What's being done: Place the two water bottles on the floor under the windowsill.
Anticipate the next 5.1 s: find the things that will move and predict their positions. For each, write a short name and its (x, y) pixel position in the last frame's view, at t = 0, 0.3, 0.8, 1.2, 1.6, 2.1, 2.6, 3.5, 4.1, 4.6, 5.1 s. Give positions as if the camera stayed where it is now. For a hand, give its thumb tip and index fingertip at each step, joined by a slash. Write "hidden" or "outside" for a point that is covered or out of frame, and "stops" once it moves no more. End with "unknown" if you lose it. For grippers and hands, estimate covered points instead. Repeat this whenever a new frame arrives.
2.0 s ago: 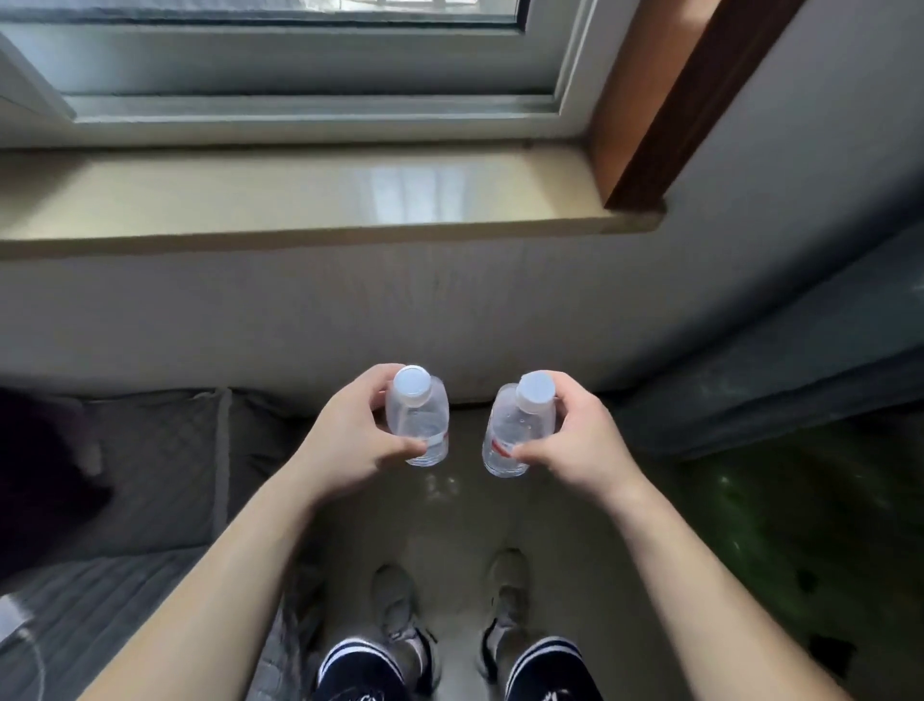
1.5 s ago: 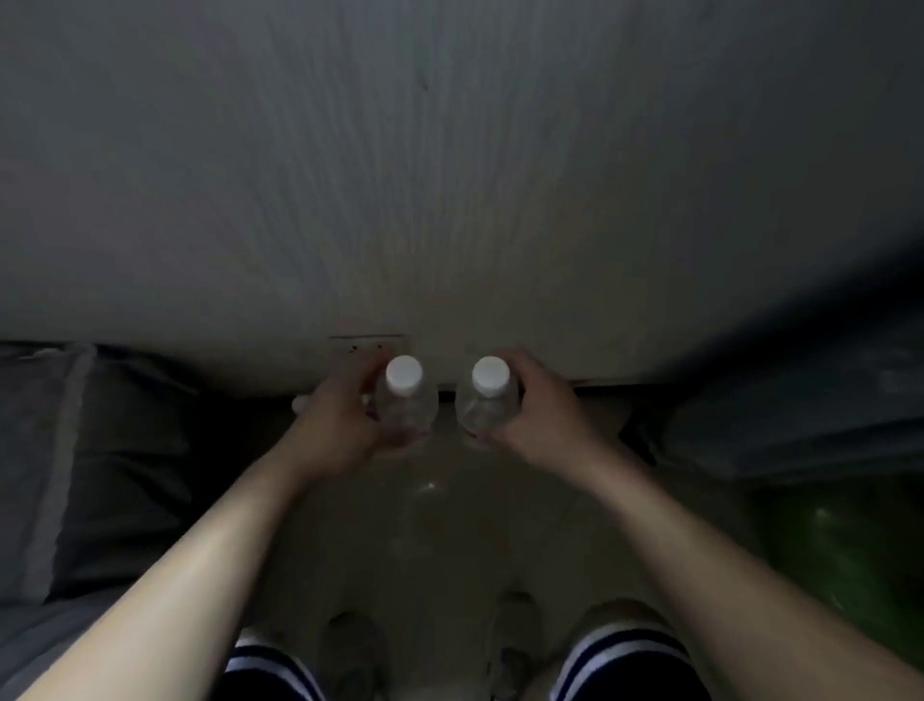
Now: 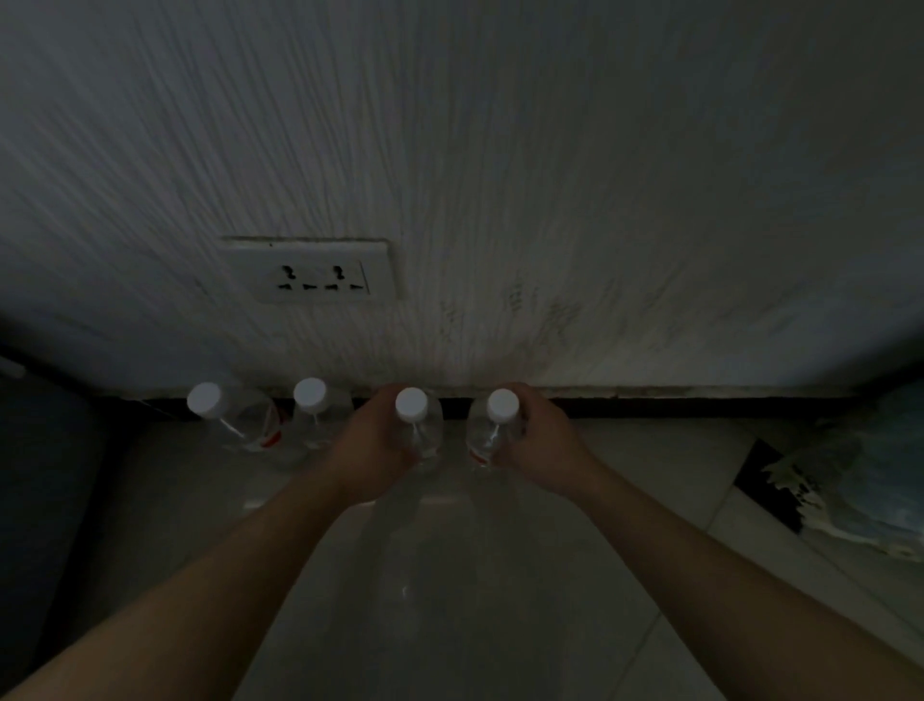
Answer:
left hand: (427, 443)/(423, 394) (421, 452)/(422, 396) (429, 442)/(416, 357) (446, 401)/(422, 304) unknown
right hand: (480, 448)/(489, 400) (478, 443)/(485, 393) (490, 451)/(503, 371) (527, 400)/(555, 313) unknown

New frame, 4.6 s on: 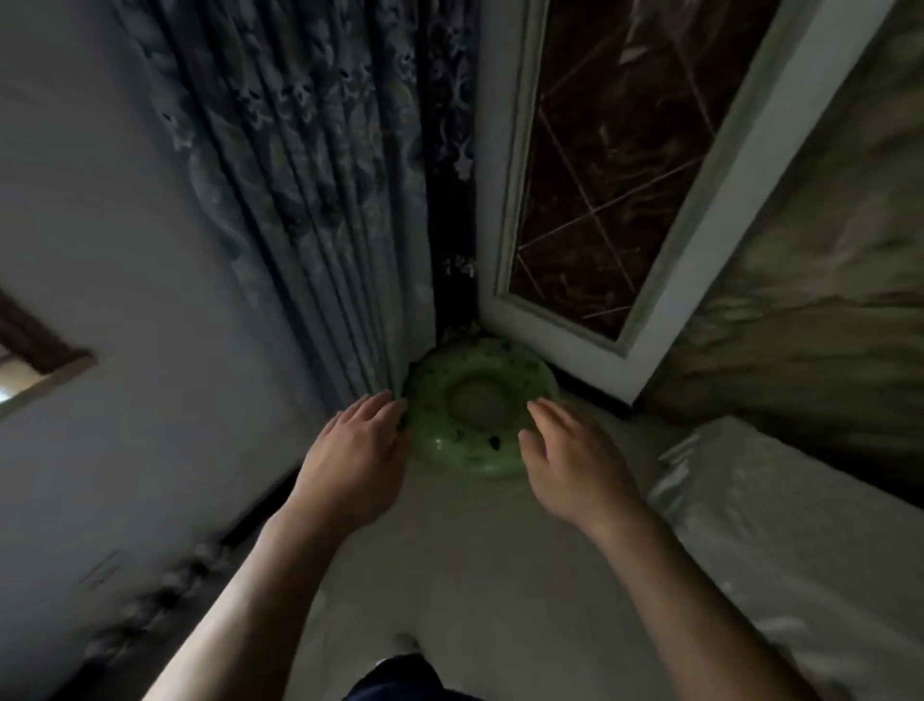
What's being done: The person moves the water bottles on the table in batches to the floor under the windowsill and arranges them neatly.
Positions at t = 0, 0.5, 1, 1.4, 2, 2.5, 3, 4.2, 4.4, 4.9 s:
left hand: (409, 428)/(403, 422) (551, 367)/(549, 352) (656, 337)/(641, 335) (843, 374)/(808, 366) outside outside outside outside outside outside
right hand: (522, 425)/(528, 393) (658, 390)/(663, 390) (760, 376)/(754, 383) outside outside outside outside outside outside unknown

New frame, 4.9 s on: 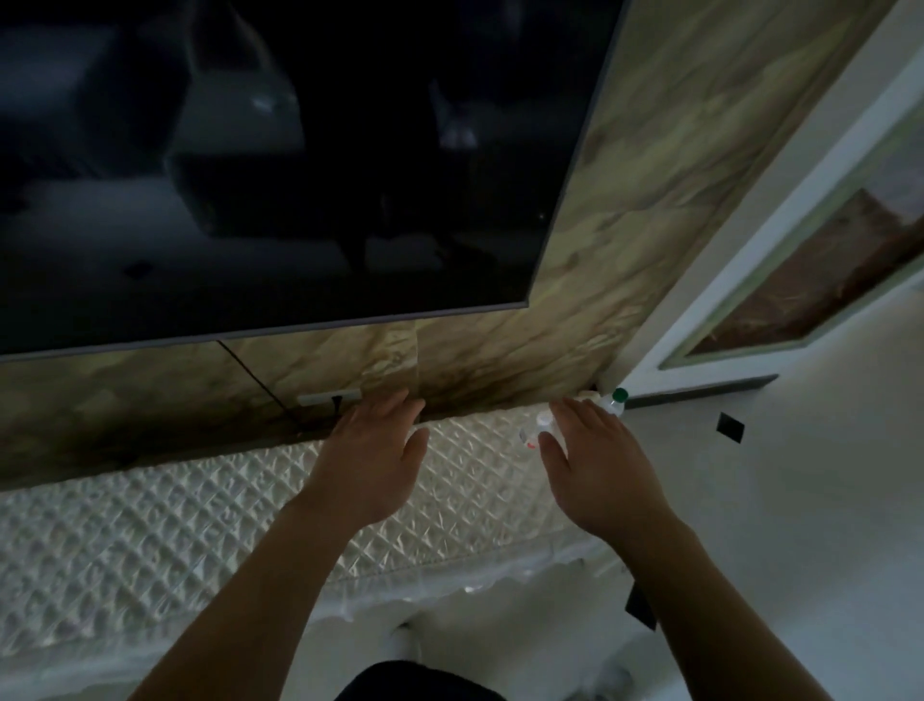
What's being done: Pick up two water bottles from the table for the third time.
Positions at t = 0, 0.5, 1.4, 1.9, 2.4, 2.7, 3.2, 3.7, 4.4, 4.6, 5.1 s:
clear water bottle with white cap: (537, 429) (537, 429) (537, 429) (537, 429) (537, 429) (537, 429) (530, 433) (527, 433) (538, 409) (546, 397) (572, 376)
water bottle with green cap: (611, 403) (611, 403) (611, 403) (611, 403) (611, 403) (611, 403) (604, 412) (598, 411) (610, 386) (614, 373) (644, 341)
left hand: (425, 423)/(421, 392) (577, 459)/(548, 425) (598, 405)/(566, 379) (635, 404)/(604, 385) (609, 406)/(577, 386) (589, 420)/(546, 395) (561, 435)/(515, 415) (554, 431)/(525, 418) (569, 412)/(540, 392) (579, 402)/(553, 378) (620, 384)/(587, 350)
right hand: (545, 431)/(554, 399) (679, 445)/(665, 414) (676, 388)/(657, 362) (698, 381)/(677, 364) (661, 388)/(647, 367) (628, 399)/(626, 365) (606, 417)/(606, 395) (598, 421)/(600, 403) (611, 397)/(611, 376) (617, 386)/(618, 364) (656, 360)/(663, 324)

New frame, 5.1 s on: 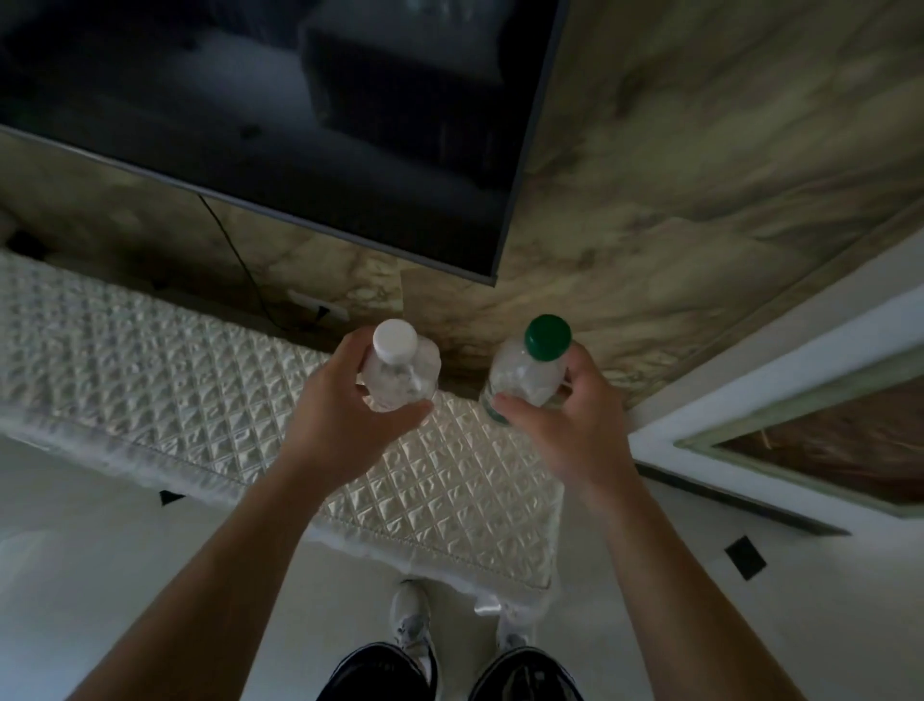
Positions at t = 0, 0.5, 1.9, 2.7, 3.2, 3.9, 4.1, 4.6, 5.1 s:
clear water bottle with white cap: (400, 367) (349, 413) outside outside outside outside outside outside hidden
water bottle with green cap: (524, 371) (518, 406) outside outside outside outside outside outside outside
left hand: (430, 405)/(396, 335) (403, 460)/(331, 364) outside outside outside outside outside outside unknown
right hand: (497, 398)/(527, 351) (483, 445)/(516, 361) outside outside outside outside outside outside outside

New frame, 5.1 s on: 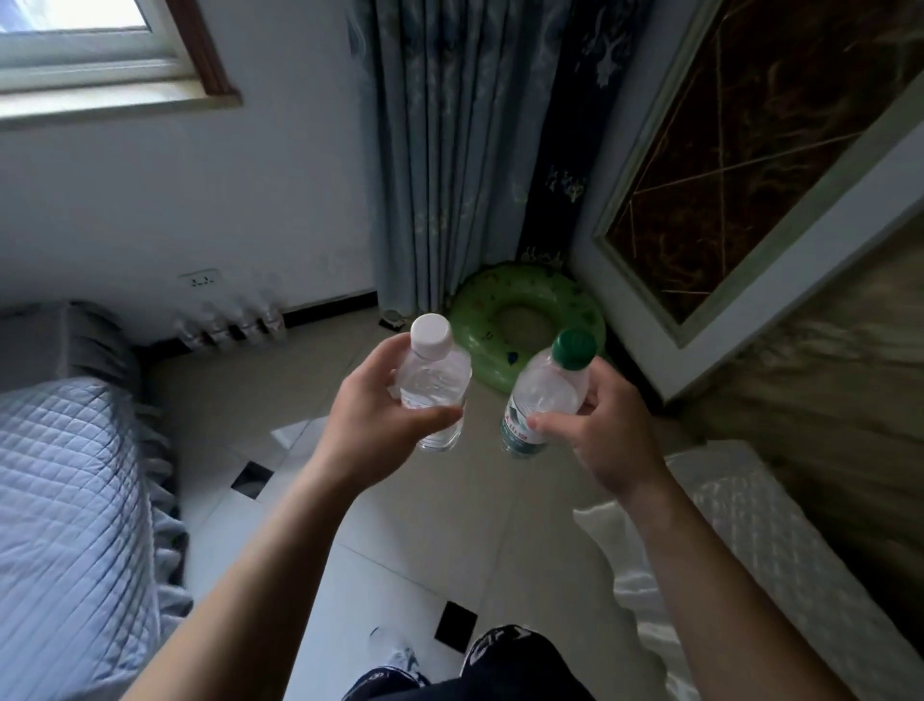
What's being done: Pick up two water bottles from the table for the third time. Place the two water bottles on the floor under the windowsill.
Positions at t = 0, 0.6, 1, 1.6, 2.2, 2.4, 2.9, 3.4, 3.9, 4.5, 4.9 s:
clear water bottle with white cap: (433, 380) (344, 242) (301, 173) (186, 125) (183, 121) (201, 129) (232, 179) (276, 273) (301, 309) (308, 317) (311, 320)
water bottle with green cap: (547, 393) (453, 270) (401, 206) (300, 174) (274, 167) (280, 168) (298, 209) (326, 280) (339, 317) stops
left hand: (460, 412)/(433, 343) (360, 257)/(344, 209) (317, 180)/(300, 145) (193, 128)/(180, 97) (188, 123)/(177, 96) (206, 128)/(196, 108) (238, 180)/(228, 163) (282, 274)/(275, 262) (306, 315)/(299, 298) (313, 324)/(305, 306) (315, 326)/(306, 308)
right hand: (526, 423)/(544, 378) (411, 252)/(426, 221) (362, 180)/(368, 147) (236, 133)/(251, 116) (221, 123)/(230, 107) (235, 130)/(240, 111) (263, 180)/(270, 170) (301, 266)/(305, 256) (322, 310)/(322, 297) (327, 319)/(329, 306) (324, 317)/(327, 303)

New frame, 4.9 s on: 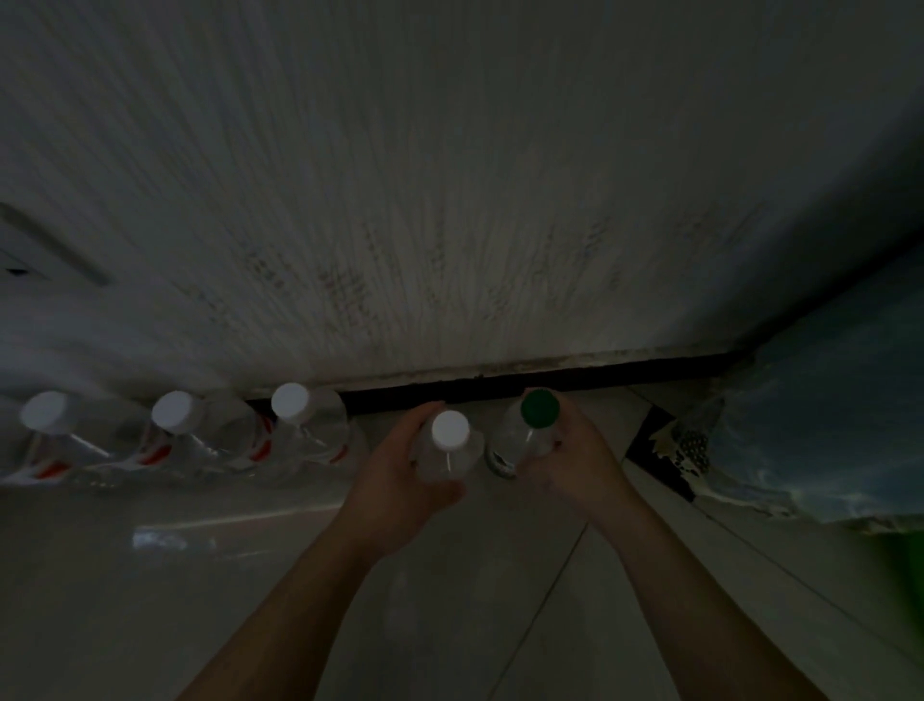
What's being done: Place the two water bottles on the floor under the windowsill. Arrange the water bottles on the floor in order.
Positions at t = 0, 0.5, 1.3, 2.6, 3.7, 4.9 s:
clear water bottle with white cap: (98, 431) (98, 431) (98, 431) (92, 435) (110, 435) (115, 447)
left hand: (464, 490)/(441, 405) (472, 472)/(435, 358) (234, 454)/(276, 305) outside outside outside
right hand: (511, 471)/(519, 399) (520, 432)/(550, 341) (311, 396)/(338, 271) outside/(25, 402) (14, 439)/(41, 414) (46, 443)/(34, 431)

